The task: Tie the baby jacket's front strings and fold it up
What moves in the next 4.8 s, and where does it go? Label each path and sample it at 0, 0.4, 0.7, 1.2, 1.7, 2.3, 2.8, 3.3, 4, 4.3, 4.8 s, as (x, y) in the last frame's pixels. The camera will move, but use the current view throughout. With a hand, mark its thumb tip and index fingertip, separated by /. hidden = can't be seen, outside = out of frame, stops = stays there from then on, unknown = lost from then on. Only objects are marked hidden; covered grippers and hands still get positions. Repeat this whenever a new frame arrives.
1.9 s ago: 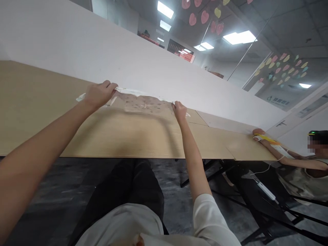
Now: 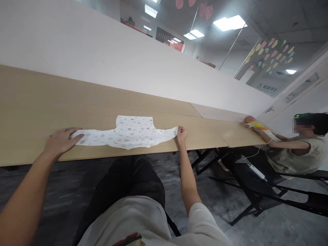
left hand: (83, 132)/(80, 128) (83, 131)/(80, 129) (82, 132)/(80, 129) (82, 132)/(77, 128) (82, 132)/(76, 130) (139, 125)/(140, 119) (122, 131)/(124, 130) (123, 138)/(123, 131) (128, 140)/(131, 134) (115, 148)/(119, 142) (115, 140)/(120, 141)
right hand: (180, 128)/(178, 127) (146, 123)/(142, 121) (133, 132)/(129, 129) (132, 137)/(128, 135) (126, 139)/(126, 139) (137, 119)/(134, 122) (144, 130)/(141, 123) (146, 136)/(143, 134) (143, 136)/(142, 131) (162, 144)/(155, 140) (159, 138)/(154, 137)

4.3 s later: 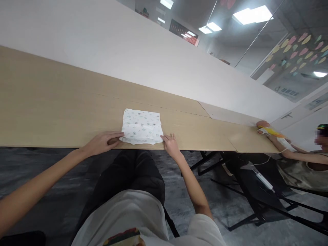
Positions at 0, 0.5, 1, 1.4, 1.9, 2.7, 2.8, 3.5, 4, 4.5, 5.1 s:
white patterned baby jacket: (142, 127) (143, 126) (140, 125) (141, 126) (140, 127) (140, 127) (140, 127) (140, 127) (140, 128) (139, 127) (146, 102)
left hand: (121, 141)/(125, 136) (121, 134)/(126, 135) (125, 110)/(128, 111) (127, 117)/(128, 116) (127, 119)/(128, 115) (125, 117)/(125, 118) (124, 117)/(125, 118) (128, 120)/(126, 120) (127, 119)/(126, 120) (127, 119)/(126, 120) (129, 81)/(128, 85)
right hand: (167, 141)/(160, 137) (164, 136)/(159, 134) (162, 117)/(161, 115) (159, 120)/(158, 120) (159, 120)/(158, 121) (159, 121)/(158, 121) (159, 121)/(158, 120) (159, 122)/(158, 123) (159, 122)/(158, 122) (158, 122)/(157, 122) (169, 93)/(169, 96)

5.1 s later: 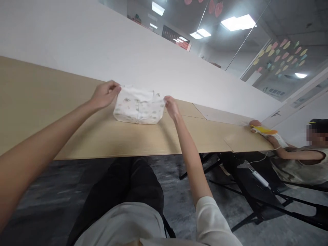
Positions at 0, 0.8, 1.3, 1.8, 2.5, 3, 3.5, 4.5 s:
white patterned baby jacket: (139, 107) (134, 138) (134, 137) (136, 134) stops
left hand: (121, 87)/(120, 90) (107, 122)/(102, 119) (86, 118)/(79, 117) unknown
right hand: (163, 97)/(164, 100) (159, 123)/(162, 124) (177, 125)/(176, 126) (155, 118)/(153, 117) (142, 123)/(140, 123) (143, 123)/(140, 124) (143, 123)/(141, 123) (144, 123)/(143, 121)

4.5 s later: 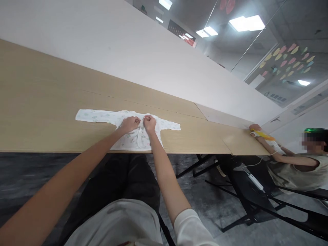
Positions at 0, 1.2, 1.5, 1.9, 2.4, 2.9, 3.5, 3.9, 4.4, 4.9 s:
left hand: (139, 121)/(140, 122) (140, 125)/(140, 125) (141, 124)/(141, 125) (141, 130)/(139, 133) (139, 133)/(139, 135) (142, 131)/(141, 133) (135, 122)/(138, 123) (138, 119)/(143, 119) (140, 119)/(141, 118) (139, 118)/(140, 118)
right hand: (146, 119)/(144, 117) (145, 125)/(142, 123) (144, 124)/(143, 121) (146, 127)/(144, 124) (142, 134)/(141, 132) (143, 133)/(141, 129) (149, 128)/(147, 125) (142, 120)/(142, 120) stops

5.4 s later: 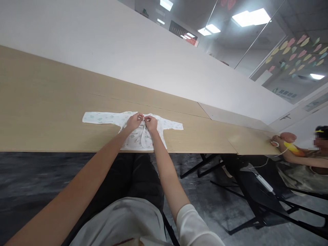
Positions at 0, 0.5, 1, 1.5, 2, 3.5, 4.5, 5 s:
left hand: (142, 118)/(143, 117) (144, 118)/(142, 117) (142, 118)/(142, 118) (142, 119)/(142, 118) (139, 123)/(140, 125) (142, 124)/(143, 124) (141, 125)/(142, 126) (141, 133)/(145, 133)
right hand: (145, 119)/(143, 119) (146, 119)/(144, 117) (146, 119)/(144, 117) (148, 120)/(146, 116) (145, 122)/(142, 122) (145, 126)/(143, 122) (146, 126)/(144, 126) (143, 132)/(143, 133)

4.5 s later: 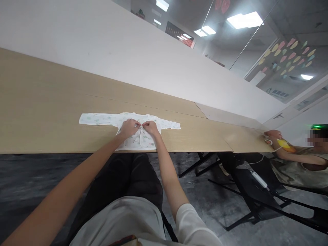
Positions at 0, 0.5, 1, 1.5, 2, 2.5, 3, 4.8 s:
left hand: (138, 126)/(140, 126) (139, 133)/(143, 133) (141, 132)/(143, 133) (141, 132)/(141, 131) (139, 133)/(141, 131) (141, 134)/(143, 130) (138, 130)/(138, 124) (93, 131)/(97, 130)
right hand: (144, 127)/(141, 126) (141, 133)/(141, 133) (145, 133)/(142, 130) (145, 134)/(141, 130) (144, 134)/(143, 132) (143, 139)/(142, 138) (147, 136)/(146, 136) (173, 133)/(170, 133)

